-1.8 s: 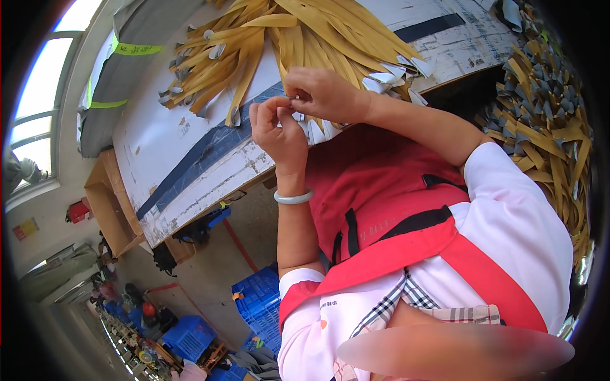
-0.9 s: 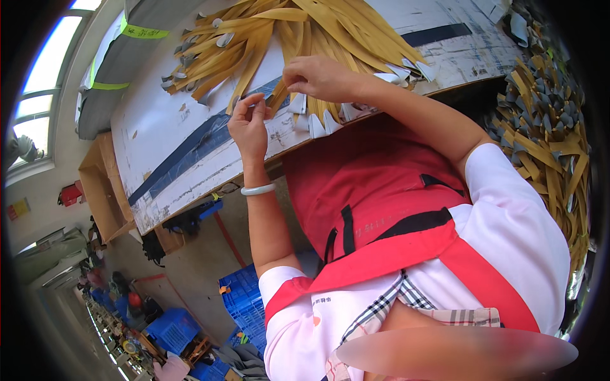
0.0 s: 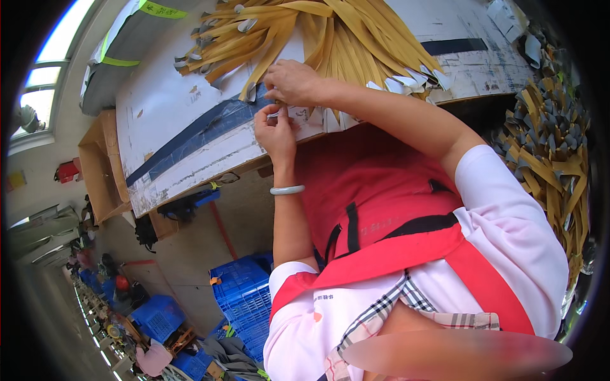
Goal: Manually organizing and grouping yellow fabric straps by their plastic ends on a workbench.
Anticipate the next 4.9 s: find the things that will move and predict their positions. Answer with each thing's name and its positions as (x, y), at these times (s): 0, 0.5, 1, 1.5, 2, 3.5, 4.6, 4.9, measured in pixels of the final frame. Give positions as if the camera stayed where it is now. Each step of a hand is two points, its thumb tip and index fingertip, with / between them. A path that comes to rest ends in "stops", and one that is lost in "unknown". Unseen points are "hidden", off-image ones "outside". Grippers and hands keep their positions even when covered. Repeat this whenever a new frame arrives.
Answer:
yellow strap with grey tip: hidden hidden (312, 67) (322, 38) (327, 23) hidden hidden hidden
yellow strap with grey tip: hidden hidden hidden hidden hidden (318, 62) (311, 42) (311, 39)
left hand: (282, 106)/(281, 106) (294, 98)/(294, 100) (228, 100)/(229, 96) (312, 101)/(311, 88) (324, 82)/(322, 74) (215, 84)/(213, 82) (303, 97)/(300, 89) (304, 96)/(295, 82)
right hand: (269, 95)/(272, 87) (281, 86)/(287, 86) (307, 57)/(312, 56) (318, 94)/(321, 88) (326, 70)/(329, 71) (334, 33)/(331, 40) (308, 97)/(313, 92) (309, 85)/(314, 85)

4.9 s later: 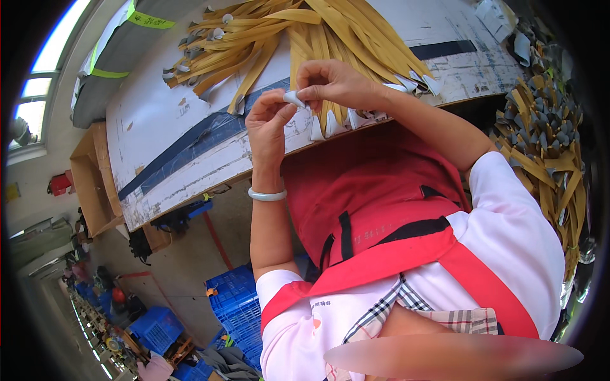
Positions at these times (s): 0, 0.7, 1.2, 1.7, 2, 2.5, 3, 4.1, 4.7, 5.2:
yellow strap with grey tip: (300, 48) (299, 49) (299, 51) (304, 58) (305, 63) (301, 61) (322, 51) hidden hidden hidden
yellow strap with grey tip: hidden hidden hidden hidden hidden hidden hidden (314, 76) (316, 64) (317, 65)
left hand: (294, 107)/(284, 93) (301, 107)/(291, 99) (307, 101)/(300, 101) (308, 113)/(301, 111) (312, 116)/(308, 112) (309, 116)/(304, 109) (300, 106)/(291, 96) (314, 138)/(311, 123) (290, 119)/(300, 114) (314, 129)/(311, 112)
right hand: (299, 95)/(304, 95) (302, 94)/(307, 95) (310, 103)/(315, 95) (310, 116)/(312, 112) (318, 119)/(321, 113) (311, 111)/(319, 107) (306, 95)/(306, 93) (332, 97)/(338, 92) (318, 124)/(313, 115) (320, 121)/(320, 120)

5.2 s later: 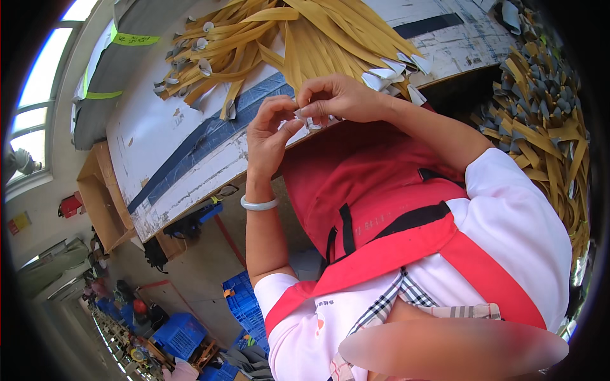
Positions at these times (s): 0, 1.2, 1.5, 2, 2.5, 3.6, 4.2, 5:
yellow strap with grey tip: (295, 59) (300, 60) (202, 48) hidden hidden hidden hidden hidden
yellow strap with grey tip: (273, 58) (273, 58) (273, 58) (285, 66) (275, 64) hidden hidden hidden
yellow strap with grey tip: hidden hidden hidden hidden hidden (298, 67) (290, 52) (294, 46)
left hand: (302, 123)/(297, 107) (302, 109)/(300, 108) (191, 102)/(183, 100) (311, 120)/(308, 113) (291, 102)/(288, 107) (251, 121)/(247, 119) (302, 113)/(287, 95) (291, 93)/(287, 91)
right hand: (306, 114)/(306, 113) (306, 96)/(311, 98) (318, 48)/(328, 58) (313, 107)/(314, 103) (296, 105)/(300, 96) (311, 121)/(309, 114) (296, 94)/(301, 95) (296, 87)/(300, 80)

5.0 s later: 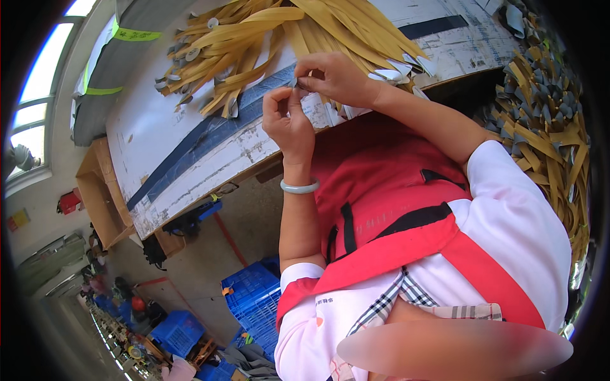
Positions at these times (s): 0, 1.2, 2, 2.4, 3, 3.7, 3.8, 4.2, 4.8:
yellow strap with grey tip: hidden (319, 56) (317, 31) (313, 37) (316, 45) hidden hidden hidden hidden
yellow strap with grey tip: hidden hidden hidden hidden hidden (350, 26) (346, 24) (304, 22) (316, 18)
left hand: (295, 90)/(291, 89) (345, 101)/(347, 92) (325, 80)/(323, 73) (328, 86)/(321, 79) (319, 90)/(319, 88) (269, 102)/(268, 99) (304, 98)/(304, 94) (348, 82)/(345, 69) (330, 96)/(324, 89)
right hand: (300, 85)/(304, 78) (363, 99)/(368, 93) (340, 80)/(338, 71) (335, 84)/(340, 79) (334, 74)/(337, 79) (401, 72)/(397, 60) (389, 69)/(382, 60) (359, 77)/(356, 74) (343, 104)/(343, 90)

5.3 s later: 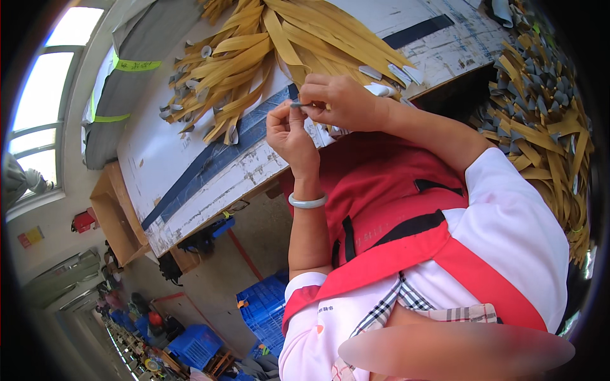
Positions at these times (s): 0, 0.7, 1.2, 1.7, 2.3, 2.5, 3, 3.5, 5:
yellow strap with grey tip: (285, 50) (293, 58) (294, 59) (252, 60) stops
yellow strap with grey tip: hidden hidden hidden (347, 36) (325, 47) (323, 49) (318, 56) (323, 61) (304, 56)
left hand: (298, 105)/(297, 107) (310, 102)/(303, 95) (310, 111)/(308, 110) (213, 153)/(212, 151) (358, 97)/(355, 86) (342, 101)/(337, 96) (331, 110)/(329, 106) (322, 120)/(317, 112) (313, 99)/(311, 99)
right hand: (311, 107)/(315, 101) (322, 95)/(314, 88) (316, 90)/(319, 94) (404, 77)/(397, 71) (364, 94)/(363, 91) (360, 92)/(354, 78) (351, 114)/(341, 101) (347, 113)/(343, 107) (324, 109)/(329, 106)

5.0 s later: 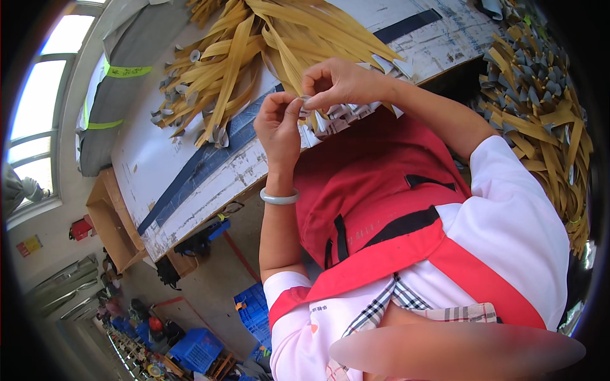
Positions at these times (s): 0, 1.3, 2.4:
yellow strap with grey tip: (287, 57) (235, 71) (239, 61)
yellow strap with grey tip: hidden (315, 44) (288, 52)
left hand: (298, 99)/(295, 100) (226, 132)/(222, 127) (313, 113)/(311, 106)
right hand: (308, 109)/(314, 106) (368, 69)/(375, 63) (313, 100)/(316, 100)

